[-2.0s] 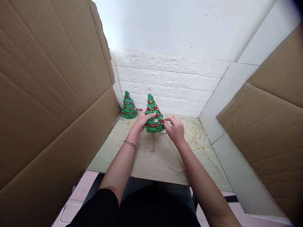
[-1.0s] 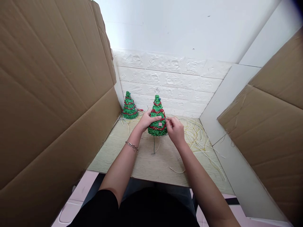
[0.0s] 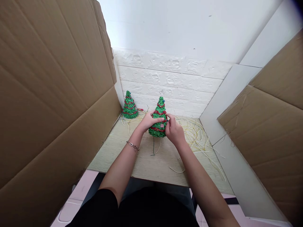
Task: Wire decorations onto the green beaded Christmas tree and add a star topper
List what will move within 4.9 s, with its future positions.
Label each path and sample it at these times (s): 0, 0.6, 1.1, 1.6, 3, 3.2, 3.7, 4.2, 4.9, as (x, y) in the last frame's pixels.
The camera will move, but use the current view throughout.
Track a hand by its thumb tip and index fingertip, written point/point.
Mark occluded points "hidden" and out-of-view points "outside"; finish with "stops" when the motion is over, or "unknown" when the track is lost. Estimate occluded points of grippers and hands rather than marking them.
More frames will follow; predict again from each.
green Christmas tree with red garland and star topper: (160, 120) (154, 115) (153, 114) (159, 118) (158, 119) (155, 116) (154, 116) (159, 119) (159, 119)
left hand: (165, 120)/(163, 114) (157, 110)/(155, 107) (156, 109)/(154, 106) (164, 117)/(161, 110) (164, 117)/(162, 111) (158, 111)/(156, 108) (157, 111)/(155, 109) (164, 117)/(163, 113) (163, 117)/(163, 113)
right hand: (168, 123)/(166, 114) (167, 120)/(167, 122) (171, 119)/(168, 119) (169, 120)/(166, 119) (168, 120)/(165, 120) (171, 118)/(169, 116) (174, 116)/(170, 122) (168, 120)/(171, 128) (167, 120)/(164, 122)

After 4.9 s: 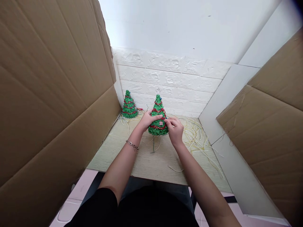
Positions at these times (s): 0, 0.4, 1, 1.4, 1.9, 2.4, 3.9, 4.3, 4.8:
green Christmas tree with red garland and star topper: (158, 119) (149, 111) (145, 111) (153, 116) (154, 118) (158, 127) (164, 119) (169, 120) (164, 117)
pale yellow wire strand: hidden hidden (177, 129) (176, 120) (168, 126) hidden hidden hidden hidden
left hand: (162, 116)/(162, 112) (147, 104)/(148, 104) (139, 102)/(145, 104) (148, 105)/(155, 107) (150, 108)/(161, 110) (157, 118)/(163, 119) (159, 111)/(162, 107) (166, 120)/(166, 112) (161, 117)/(165, 112)
right hand: (166, 120)/(163, 122) (178, 118)/(175, 121) (177, 135)/(179, 136) (183, 115)/(183, 117) (170, 129)/(169, 129) (171, 118)/(165, 116) (176, 119)/(174, 119) (176, 119)/(172, 116) (169, 120)/(166, 117)

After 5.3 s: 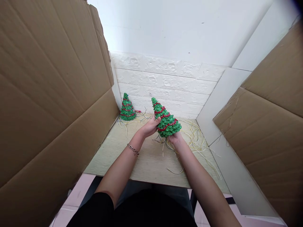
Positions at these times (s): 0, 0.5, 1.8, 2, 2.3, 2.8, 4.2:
green Christmas tree with red garland and star topper: (165, 120) (167, 122) (154, 118) (152, 115) (152, 116) (162, 116) (159, 117)
left hand: (160, 116)/(166, 114) (156, 112)/(167, 110) (151, 111)/(154, 113) (151, 109)/(151, 109) (153, 110)/(152, 110) (156, 112)/(161, 111) (159, 113)/(157, 111)
right hand: (167, 121)/(162, 119) (168, 119)/(163, 116) (168, 119)/(166, 119) (177, 116)/(173, 115) (169, 120)/(168, 114) (180, 117)/(176, 114) (173, 119)/(172, 119)

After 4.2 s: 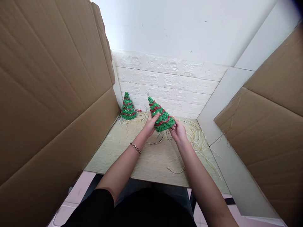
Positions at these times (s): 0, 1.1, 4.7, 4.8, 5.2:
green Christmas tree with red garland and star topper: (160, 117) (154, 114) stops
left hand: (160, 112)/(158, 110) (159, 112)/(150, 105) (157, 111)/(148, 107) stops
right hand: (174, 119)/(173, 118) (166, 120)/(165, 123) unknown

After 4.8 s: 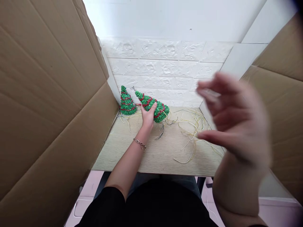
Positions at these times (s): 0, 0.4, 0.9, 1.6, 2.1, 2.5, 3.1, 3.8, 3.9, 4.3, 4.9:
green Christmas tree with red garland and star topper: (153, 107) (152, 106) (157, 108) (158, 111) (160, 111) (154, 108) (152, 107) (159, 110) (160, 111) stops
pale yellow wire strand: (164, 112) (163, 113) (169, 114) (171, 114) (170, 115) (168, 113) (171, 112) (171, 115) (171, 116) (172, 115) (173, 118)
left hand: (156, 103)/(147, 100) (155, 102)/(146, 99) (160, 104)/(150, 101) (162, 106)/(152, 104) (166, 108)/(156, 105) (158, 104)/(148, 101) (156, 103)/(146, 101) (165, 107)/(154, 102) (166, 108)/(155, 103) (167, 109)/(157, 103) (169, 110)/(160, 104)

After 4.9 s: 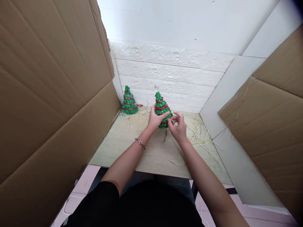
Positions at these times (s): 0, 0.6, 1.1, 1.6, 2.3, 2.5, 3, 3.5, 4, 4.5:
green Christmas tree with red garland and star topper: (162, 112) (152, 107) (154, 108) (160, 110) (164, 112) (164, 112) (161, 110) (156, 109) (162, 111) (165, 112)
pale yellow wire strand: (172, 120) (164, 114) (171, 114) (172, 116) (174, 123) (174, 122) (172, 117) (168, 116) (173, 121) hidden
left hand: (169, 112)/(161, 105) (155, 103)/(147, 101) (158, 104)/(149, 101) (166, 109)/(157, 102) (171, 113)/(163, 105) (170, 113)/(163, 105) (167, 110)/(160, 103) (161, 106)/(153, 102) (169, 111)/(161, 104) (172, 113)/(165, 104)
right hand: (169, 120)/(172, 113) (167, 119)/(168, 119) (176, 115)/(173, 114) (173, 117)/(172, 118) (172, 120)/(170, 113) (171, 120)/(168, 113) (170, 118)/(174, 113) (170, 118)/(168, 116) (169, 119)/(167, 119) (168, 118)/(178, 108)

